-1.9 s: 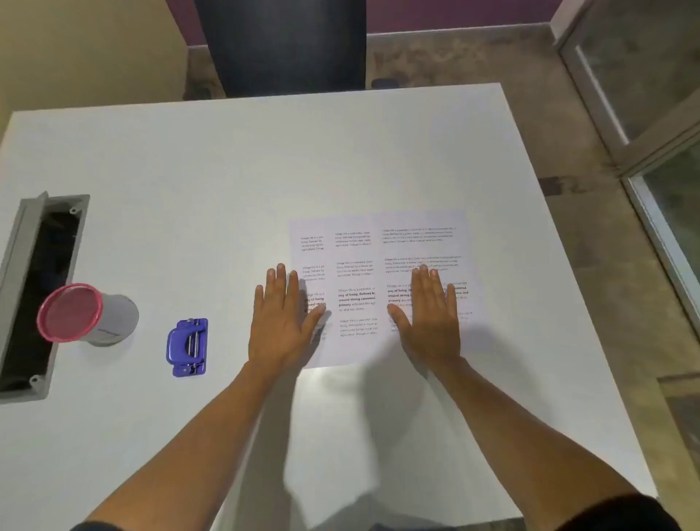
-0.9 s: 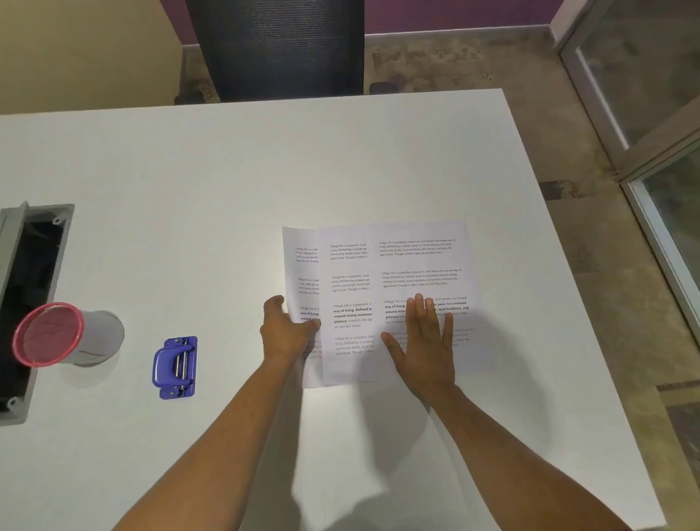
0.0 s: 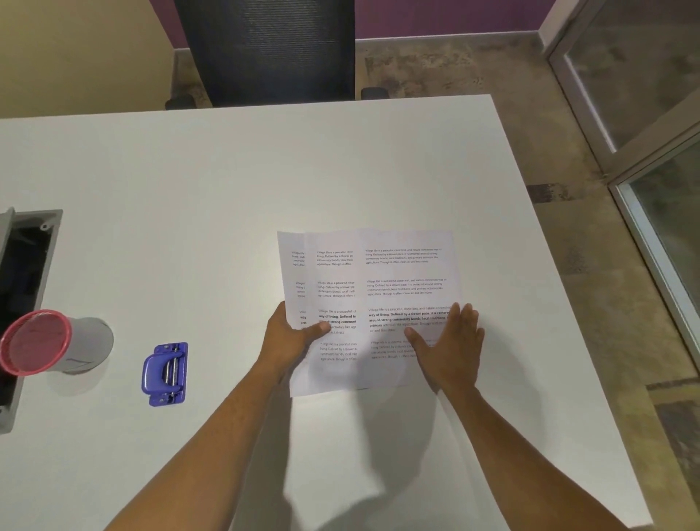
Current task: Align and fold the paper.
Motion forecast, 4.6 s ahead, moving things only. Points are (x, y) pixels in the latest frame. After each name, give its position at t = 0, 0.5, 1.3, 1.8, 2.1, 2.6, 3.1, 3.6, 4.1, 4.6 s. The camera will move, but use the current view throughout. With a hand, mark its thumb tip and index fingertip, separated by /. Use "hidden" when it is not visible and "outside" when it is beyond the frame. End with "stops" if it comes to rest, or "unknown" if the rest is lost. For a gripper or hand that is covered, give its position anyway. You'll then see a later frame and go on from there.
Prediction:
stack of printed white paper: (370, 311) (368, 318) (353, 280) (356, 269) (364, 257) (361, 271) (358, 273) (342, 239) (366, 268) (355, 276)
left hand: (332, 329)/(315, 303) (354, 342)/(341, 307) (312, 320)/(305, 294) (309, 275)/(277, 239) (320, 264)/(303, 238) (313, 283)/(301, 261) (314, 284)/(307, 266) (317, 282)/(307, 259) (271, 293)/(246, 267) (280, 300)/(273, 280)
right hand: (410, 328)/(460, 306) (384, 340)/(432, 310) (405, 298)/(406, 281) (403, 280)/(411, 249) (401, 275)/(406, 252) (396, 288)/(403, 267) (394, 289)/(398, 270) (400, 314)/(408, 287) (440, 293)/(436, 275) (428, 295)/(431, 276)

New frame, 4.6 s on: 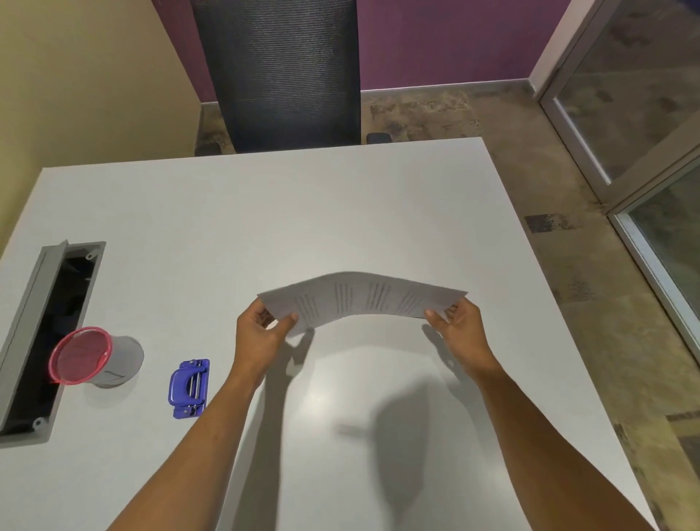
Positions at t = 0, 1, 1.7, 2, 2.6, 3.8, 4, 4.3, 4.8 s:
stack of printed white paper: (361, 296) (362, 307) (368, 282) (356, 293) (354, 292) (366, 289) (366, 305) (355, 320) (355, 327)
left hand: (295, 316)/(289, 298) (290, 311)/(277, 288) (327, 285)/(332, 271) (316, 294)/(317, 280) (313, 297)/(308, 282) (284, 317)/(276, 299) (285, 323)/(282, 308) (290, 328)/(289, 319) (285, 322)/(284, 312)
right hand: (427, 312)/(429, 295) (435, 291)/(433, 279) (411, 255)/(435, 204) (408, 297)/(413, 268) (402, 291)/(398, 278) (445, 316)/(448, 302) (443, 314)/(446, 297) (431, 330)/(428, 318) (440, 316)/(437, 303)

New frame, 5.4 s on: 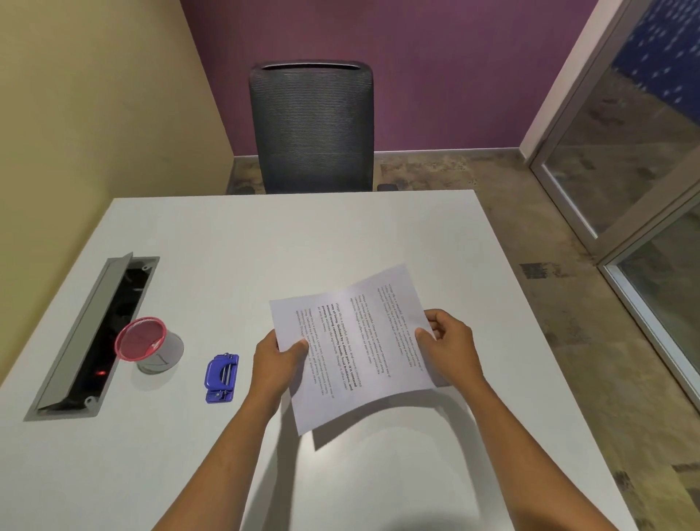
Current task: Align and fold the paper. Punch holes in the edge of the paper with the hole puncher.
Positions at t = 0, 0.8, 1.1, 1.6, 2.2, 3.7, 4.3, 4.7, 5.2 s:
stack of printed white paper: (353, 346) (333, 356) (329, 355) (321, 362) (316, 370) (273, 424) (268, 398) (294, 395) (302, 383)
left hand: (303, 342)/(304, 328) (313, 365)/(322, 354) (298, 346)/(313, 352) (287, 362)/(301, 369) (278, 372)/(293, 376) (246, 383)/(234, 404) (231, 386)/(242, 382) (222, 371)/(242, 397) (203, 370)/(203, 372)
right hand: (421, 329)/(416, 319) (342, 382)/(339, 382) (336, 410)/(331, 400) (330, 412)/(326, 406) (308, 408)/(314, 406) (334, 339)/(322, 343) (316, 453)/(318, 409) (338, 386)/(336, 378) (337, 380)/(336, 369)

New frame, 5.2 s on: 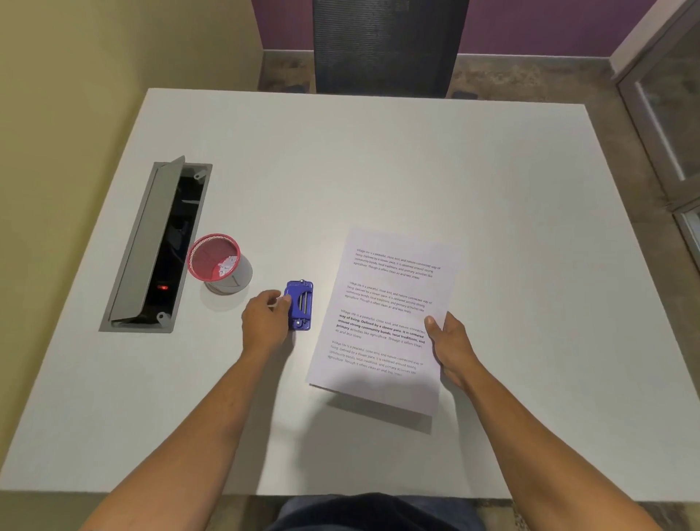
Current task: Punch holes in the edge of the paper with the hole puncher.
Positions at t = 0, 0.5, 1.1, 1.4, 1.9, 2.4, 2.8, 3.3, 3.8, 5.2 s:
stack of printed white paper: (386, 319) (377, 316) (375, 313) (372, 309) (372, 307) (364, 308) stops
blue hole puncher: (297, 304) (303, 306) (309, 306) stops
left hand: (285, 297)/(282, 298) (294, 302)/(293, 299) (304, 303)/(302, 300) (304, 303)/(302, 300) (304, 303)/(303, 300) (305, 304)/(303, 302) (307, 305)/(309, 306) (307, 305)/(308, 302) (299, 274)/(295, 291) (297, 272)/(292, 285)
right hand: (428, 319)/(423, 307) (418, 311)/(411, 300) (415, 303)/(407, 294) (413, 300)/(406, 291) (414, 300)/(407, 291) (405, 302)/(397, 293) stops

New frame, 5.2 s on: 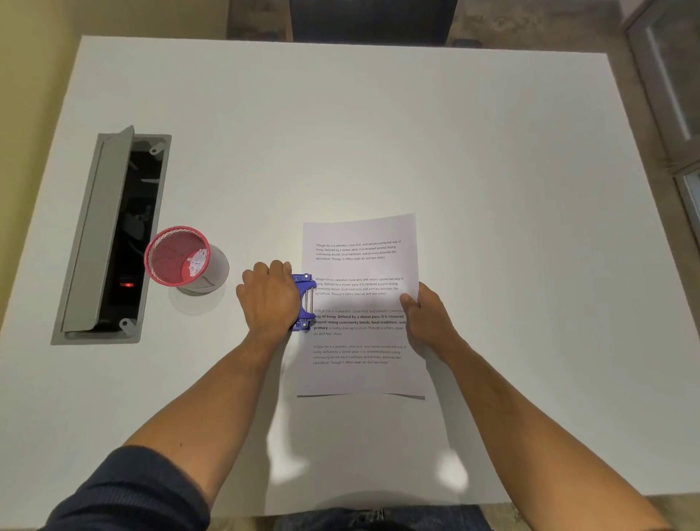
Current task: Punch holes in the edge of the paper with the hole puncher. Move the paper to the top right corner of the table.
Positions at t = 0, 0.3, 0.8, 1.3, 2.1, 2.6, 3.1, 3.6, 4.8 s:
stack of printed white paper: (360, 304) (362, 305) (388, 303) (420, 306) (499, 290) (571, 218) (578, 158) (578, 145) (579, 137)
blue hole puncher: (303, 301) (304, 301) (306, 300) (317, 308) (309, 298) stops
left hand: (281, 266)/(276, 280) (285, 261)/(281, 284) (300, 283)/(289, 304) (321, 275)/(321, 281) (441, 270)/(445, 277) (517, 194)/(510, 208) (534, 134)/(528, 141) (541, 121)/(537, 123) (517, 160)/(513, 169)
right hand: (406, 297)/(395, 290) (408, 297)/(394, 288) (436, 295)/(426, 283) (469, 300)/(459, 288) (566, 299)/(563, 293) (628, 220)/(634, 214) (627, 157)/(637, 150) (629, 141)/(630, 138) (565, 178)/(557, 176)

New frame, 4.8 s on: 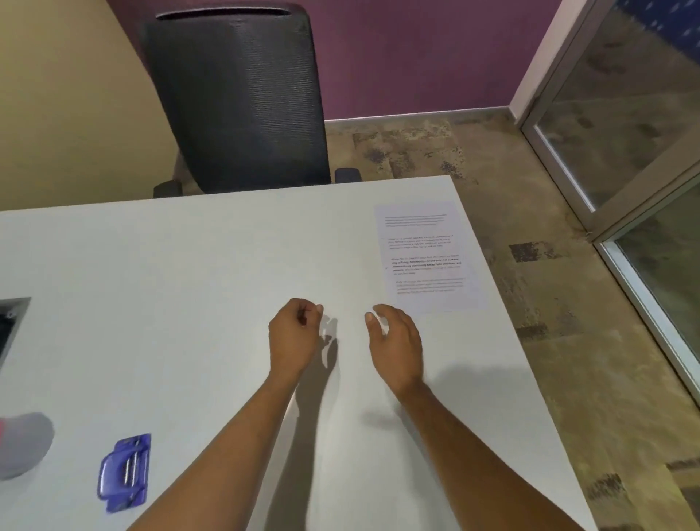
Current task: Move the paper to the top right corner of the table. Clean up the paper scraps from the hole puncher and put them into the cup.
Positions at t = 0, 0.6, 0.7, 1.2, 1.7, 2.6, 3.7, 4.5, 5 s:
blue hole puncher: (125, 473) (125, 473) (125, 473) (115, 482) (119, 481) (200, 463) (165, 465) (184, 461) (184, 461)
left hand: (316, 307)/(316, 315) (159, 466)/(162, 470) (132, 488)/(136, 492) (88, 507)/(81, 494) (92, 503)/(97, 510) (172, 490)/(172, 494) (97, 523)/(91, 497) (105, 517)/(102, 523) (109, 525)/(109, 528)
right hand: (371, 316)/(374, 310) (231, 458)/(253, 424) (209, 477)/(233, 441) outside/(183, 484) (140, 518)/(168, 487) (193, 476)/(208, 459) (136, 461)/(138, 466) (139, 455)/(124, 469) (152, 480)/(125, 481)

